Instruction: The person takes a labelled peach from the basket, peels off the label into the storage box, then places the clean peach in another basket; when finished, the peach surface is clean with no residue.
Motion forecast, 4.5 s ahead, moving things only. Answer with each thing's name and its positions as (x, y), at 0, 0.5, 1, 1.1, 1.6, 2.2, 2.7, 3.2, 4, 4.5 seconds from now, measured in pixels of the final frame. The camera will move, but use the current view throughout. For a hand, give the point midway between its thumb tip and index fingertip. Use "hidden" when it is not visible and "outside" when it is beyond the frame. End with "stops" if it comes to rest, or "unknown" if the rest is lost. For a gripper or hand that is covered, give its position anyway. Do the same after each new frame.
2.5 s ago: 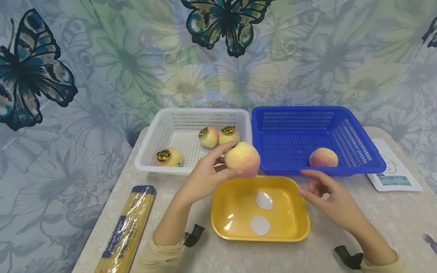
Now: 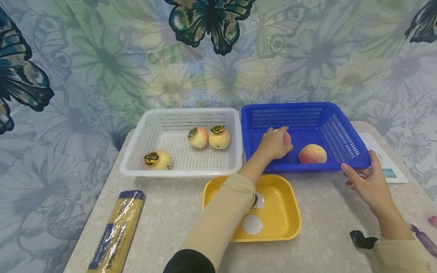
pink and yellow peach: (285, 140) (276, 136) (267, 133) stops
left hand: (284, 136) (288, 123) (179, 135) (164, 141) (145, 156) (142, 160) (141, 160) stops
right hand: (351, 157) (351, 157) (352, 158) (352, 159) (343, 151) (277, 131) (201, 143) (169, 153) (156, 157) (157, 159)

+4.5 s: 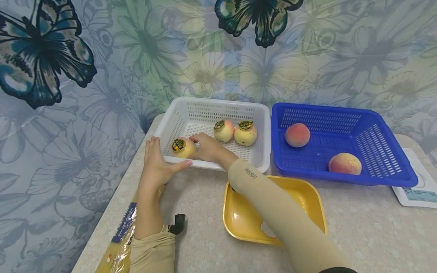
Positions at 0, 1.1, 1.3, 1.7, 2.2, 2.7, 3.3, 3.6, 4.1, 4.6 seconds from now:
large pink and yellow peach: (184, 149) (188, 149) (191, 146) (202, 141) (229, 137) (255, 149) (266, 164) stops
round fruit label: (178, 145) (184, 145) (187, 142) (198, 136) (227, 133) (256, 144) (266, 156) (268, 158) (274, 163) (277, 161)
right hand: (183, 148) (183, 147) (185, 146) (196, 139) (222, 136) (250, 146) (258, 159) (263, 159) (263, 159) (267, 155)

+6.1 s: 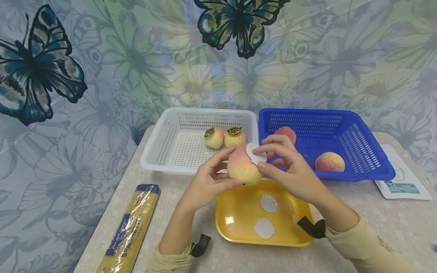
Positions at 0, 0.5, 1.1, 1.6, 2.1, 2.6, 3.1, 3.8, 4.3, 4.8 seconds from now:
large pink and yellow peach: (245, 165) (247, 166) (249, 168) (243, 163) (242, 162) (243, 162) (243, 162) (247, 163) (269, 157) (307, 145)
round fruit label: (257, 154) (260, 156) (269, 167) (287, 204) (282, 225) stops
right hand: (251, 160) (254, 161) (261, 167) (277, 204) (276, 225) (276, 229) (278, 227) (280, 207) (345, 172) (369, 165)

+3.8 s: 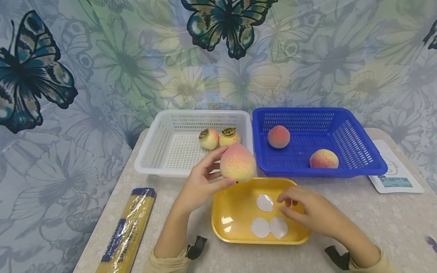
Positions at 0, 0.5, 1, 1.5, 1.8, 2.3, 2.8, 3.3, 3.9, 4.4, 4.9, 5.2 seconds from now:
large pink and yellow peach: (238, 163) (255, 156) (293, 143) (305, 143) (302, 148) (301, 152) (304, 148) (307, 143) stops
left hand: (226, 164) (246, 154) (287, 140) (300, 137) (297, 143) (295, 148) (296, 145) (303, 135) (223, 128) (162, 156) (157, 159) (157, 159)
right hand: (274, 206) (338, 169) (362, 161) (361, 163) (361, 163) (360, 162) (360, 162) (360, 163) (344, 155) (272, 142) (213, 143) (202, 140)

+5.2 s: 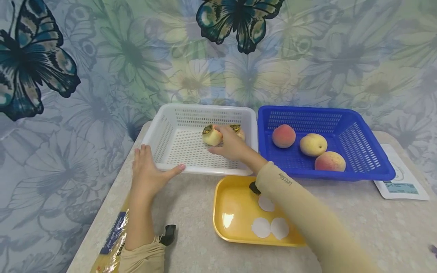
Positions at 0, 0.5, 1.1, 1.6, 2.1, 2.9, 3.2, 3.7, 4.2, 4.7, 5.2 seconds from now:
pale yellow peach: (212, 135) (211, 135) (208, 140) (208, 141) (210, 138) (252, 139) (256, 143) (257, 153) (252, 154) (251, 156) (253, 158)
round fruit label: (208, 130) (207, 129) (202, 141) (202, 141) (202, 135) (249, 138) (256, 141) (260, 148) (258, 148) (263, 150) (278, 141)
right hand: (206, 136) (204, 133) (202, 140) (204, 141) (204, 138) (248, 143) (254, 147) (257, 154) (259, 153) (264, 152) (278, 139)

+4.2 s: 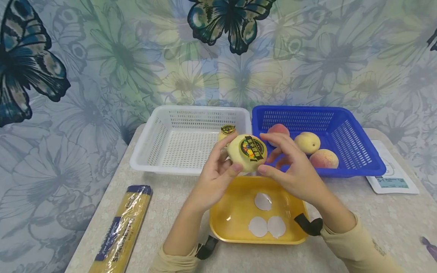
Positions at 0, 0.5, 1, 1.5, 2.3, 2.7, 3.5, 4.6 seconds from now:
pale yellow peach: (247, 153) (246, 155) (247, 158) (235, 151) (230, 149) (229, 148) (234, 152) (280, 142)
round fruit label: (252, 148) (257, 149) (272, 139) (284, 170) (278, 205) stops
left hand: (233, 148) (236, 151) (237, 155) (223, 148) (218, 147) (218, 147) (223, 150) (279, 139)
right hand: (253, 153) (258, 152) (271, 138) (281, 167) (272, 201) (272, 200) (274, 191) (351, 162)

